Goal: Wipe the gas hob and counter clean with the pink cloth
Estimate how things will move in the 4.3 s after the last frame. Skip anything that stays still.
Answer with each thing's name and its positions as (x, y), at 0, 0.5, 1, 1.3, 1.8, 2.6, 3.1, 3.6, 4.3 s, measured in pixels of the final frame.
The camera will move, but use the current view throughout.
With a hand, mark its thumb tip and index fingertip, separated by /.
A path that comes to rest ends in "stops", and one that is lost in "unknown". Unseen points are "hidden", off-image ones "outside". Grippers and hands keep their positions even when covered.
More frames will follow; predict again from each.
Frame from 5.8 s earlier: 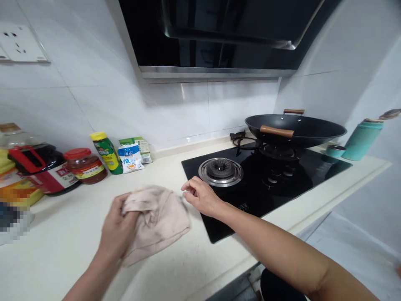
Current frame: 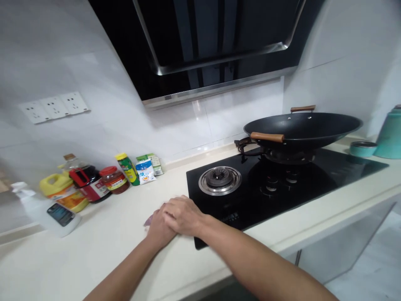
pink cloth with purple pattern: (150, 222) (172, 259) (190, 249) (229, 196) (190, 207) (147, 207) outside (144, 214) (168, 197)
left hand: (179, 218)/(180, 212) (169, 254)/(172, 231) (130, 212)/(135, 210) (135, 217)/(141, 215) (133, 213)/(141, 208) (131, 213)/(134, 205) (136, 215)/(143, 216) (138, 218)/(141, 210) (141, 219)/(143, 213)
right hand: (163, 215)/(166, 217) (157, 275)/(159, 232) (203, 240)/(192, 223) (233, 199)/(236, 185) (188, 208)/(193, 195) (143, 214)/(148, 203) outside (142, 219)/(140, 209) (164, 201)/(169, 192)

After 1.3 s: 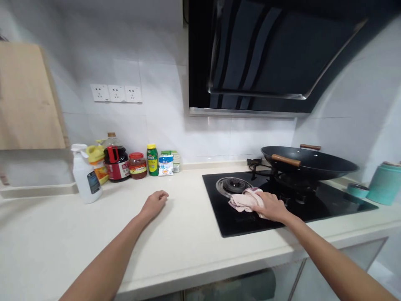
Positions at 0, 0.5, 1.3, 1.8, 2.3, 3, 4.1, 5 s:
pink cloth with purple pattern: (247, 201) (209, 203) (169, 194) (148, 267) (166, 199) (186, 191) (185, 203) (140, 233)
left hand: (166, 197)/(168, 197) (164, 193)/(168, 192) (163, 192)/(162, 188) (166, 196)/(167, 200) (165, 199)/(165, 194) (168, 201)/(165, 198) (173, 202)/(173, 206) (161, 191)/(162, 191)
right hand: (252, 203)/(253, 193) (209, 202)/(213, 193) (166, 199)/(169, 191) (154, 289)/(146, 263) (164, 202)/(162, 194) (184, 192)/(187, 187) (185, 204)/(188, 196) (140, 225)/(139, 209)

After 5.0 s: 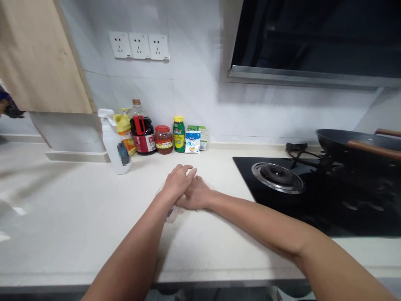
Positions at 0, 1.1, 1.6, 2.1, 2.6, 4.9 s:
pink cloth with purple pattern: (174, 211) (215, 244) (198, 172) (212, 163) (225, 203) (363, 214)
left hand: (194, 170)/(193, 169) (204, 177)/(203, 181) (204, 181)/(202, 178) (204, 187)/(200, 186) (209, 197)/(201, 185) (206, 190)/(200, 183)
right hand: (173, 203)/(170, 185) (221, 254)/(210, 226) (195, 176)/(194, 171) (211, 162)/(215, 157) (227, 211)/(225, 197) (376, 226)/(381, 209)

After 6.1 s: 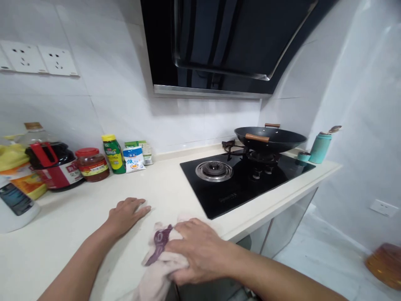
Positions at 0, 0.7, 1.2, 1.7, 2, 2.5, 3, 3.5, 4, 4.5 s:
pink cloth with purple pattern: (162, 261) (259, 190) (284, 183) (230, 166) (226, 171) (199, 188) (184, 168) (186, 166) (191, 186) (218, 183)
right hand: (171, 283)/(167, 251) (264, 192)/(264, 188) (285, 184)/(284, 179) (232, 168)/(234, 163) (225, 174)/(228, 168) (198, 192)/(198, 182) (180, 169)/(187, 164) (182, 166)/(187, 163) (192, 187)/(193, 183) (222, 183)/(223, 180)

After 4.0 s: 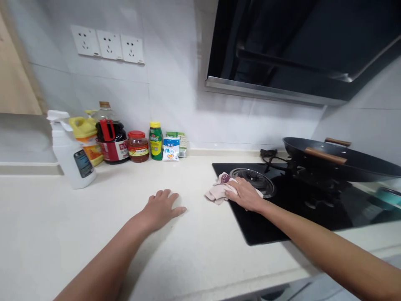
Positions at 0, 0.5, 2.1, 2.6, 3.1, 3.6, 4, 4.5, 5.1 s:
pink cloth with purple pattern: (224, 190) (256, 195) hidden (233, 169) (232, 189) (263, 221) (249, 209) (216, 180) (207, 170)
right hand: (226, 192)/(226, 187) (262, 197)/(262, 193) unknown

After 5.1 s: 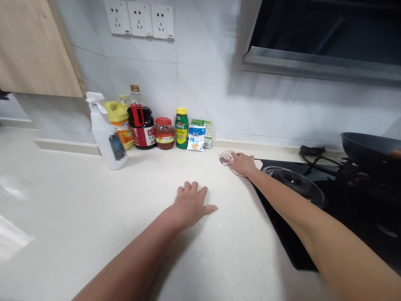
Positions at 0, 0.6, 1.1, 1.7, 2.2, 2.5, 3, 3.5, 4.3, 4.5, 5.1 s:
pink cloth with purple pattern: (234, 162) (250, 228) (239, 195) (221, 163) (210, 194) (203, 235) (242, 240) (238, 191) (252, 254) (277, 243) (350, 225)
left hand: (216, 205)/(206, 194) (215, 203)/(206, 192) (214, 202)/(206, 192) (217, 203)/(208, 191) (206, 181)/(201, 173) (207, 186)/(202, 183) (210, 192)/(205, 190) (210, 195)/(204, 190) (207, 192)/(204, 192) (207, 191)/(204, 191) (210, 195)/(204, 191)
right hand: (229, 159)/(232, 157) (250, 233)/(239, 209) (237, 196)/(234, 183) (216, 160)/(216, 156) (192, 196)/(190, 180) (203, 252)/(194, 226) (247, 246)/(240, 234) (237, 185)/(236, 182) (266, 261)/(252, 246) (287, 240)/(273, 230) (355, 222)/(342, 209)

